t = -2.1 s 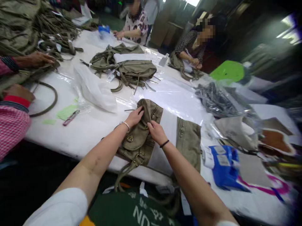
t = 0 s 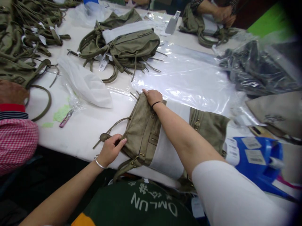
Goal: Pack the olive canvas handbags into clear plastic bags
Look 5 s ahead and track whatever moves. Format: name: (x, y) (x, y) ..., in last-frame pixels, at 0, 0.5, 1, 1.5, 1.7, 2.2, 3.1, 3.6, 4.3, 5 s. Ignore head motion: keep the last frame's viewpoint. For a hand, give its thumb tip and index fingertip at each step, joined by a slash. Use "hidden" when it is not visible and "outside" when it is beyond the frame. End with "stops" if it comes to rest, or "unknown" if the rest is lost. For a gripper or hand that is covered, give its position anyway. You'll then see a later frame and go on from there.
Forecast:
olive canvas handbag with white paper band: (174, 139) (172, 139) (163, 137) (164, 135) (160, 136) (160, 134) (166, 135) (164, 134) (166, 133) (163, 134)
left hand: (126, 140)/(124, 144) (149, 107)/(152, 101) (142, 107)/(146, 98) (140, 108)/(141, 98) (139, 107)/(139, 98) (149, 105)/(146, 95) stops
right hand: (143, 89)/(148, 95) (143, 90)/(147, 93) (153, 86)/(150, 87) (223, 110)/(217, 113) (214, 113)/(209, 116) (207, 116)/(205, 110) (216, 162)/(213, 162) (216, 144)/(207, 146) (219, 145)/(207, 143) (210, 143)/(208, 142)

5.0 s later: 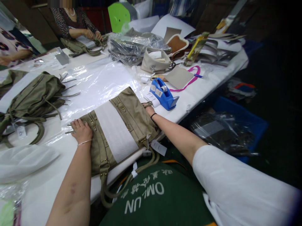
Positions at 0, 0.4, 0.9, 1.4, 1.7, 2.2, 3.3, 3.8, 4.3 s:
olive canvas handbag with white paper band: (115, 130) (111, 132) (115, 137) (111, 137) (111, 140) (111, 141) hidden hidden (111, 139)
left hand: (87, 124)/(79, 119) (82, 127)/(75, 123) (125, 99)/(132, 94) (128, 100)/(122, 101) (130, 100)/(129, 98) (130, 99)/(123, 98) unknown
right hand: (139, 108)/(139, 108) (146, 105)/(145, 105) (130, 114)/(131, 108) (129, 109)/(130, 101) (125, 110)/(126, 110) (142, 117)/(140, 111) unknown

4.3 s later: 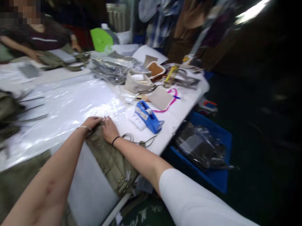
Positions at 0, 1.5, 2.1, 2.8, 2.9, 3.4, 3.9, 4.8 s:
olive canvas handbag with white paper band: (85, 182) (93, 179) (97, 178) (98, 175) (98, 174) (93, 177) (81, 202) (81, 202)
clear plastic bag: (64, 113) (64, 113) (64, 113) (58, 114) (57, 114) (50, 115) (64, 118) (78, 128)
right hand: (103, 127)/(104, 118) (95, 126)/(95, 124) (102, 119)/(103, 115) (103, 108)/(110, 108) unknown

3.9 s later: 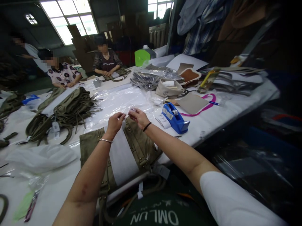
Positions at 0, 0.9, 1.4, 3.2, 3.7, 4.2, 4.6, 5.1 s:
clear plastic bag: (120, 105) (126, 111) (122, 111) hidden hidden (92, 65) (106, 94) (114, 108)
left hand: (126, 115)/(126, 116) (130, 125)/(129, 125) (119, 116)/(117, 121) unknown
right hand: (128, 110)/(132, 110) (152, 123)/(149, 129) (146, 130)/(149, 135) unknown

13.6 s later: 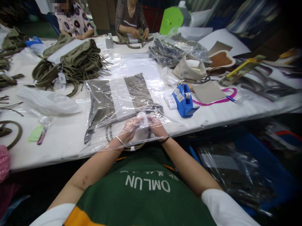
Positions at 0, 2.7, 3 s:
left hand: (143, 119)/(142, 119) (99, 164)/(100, 153) (66, 153)/(71, 144)
right hand: (145, 119)/(144, 119) (132, 103)/(131, 102) (121, 112)/(117, 105)

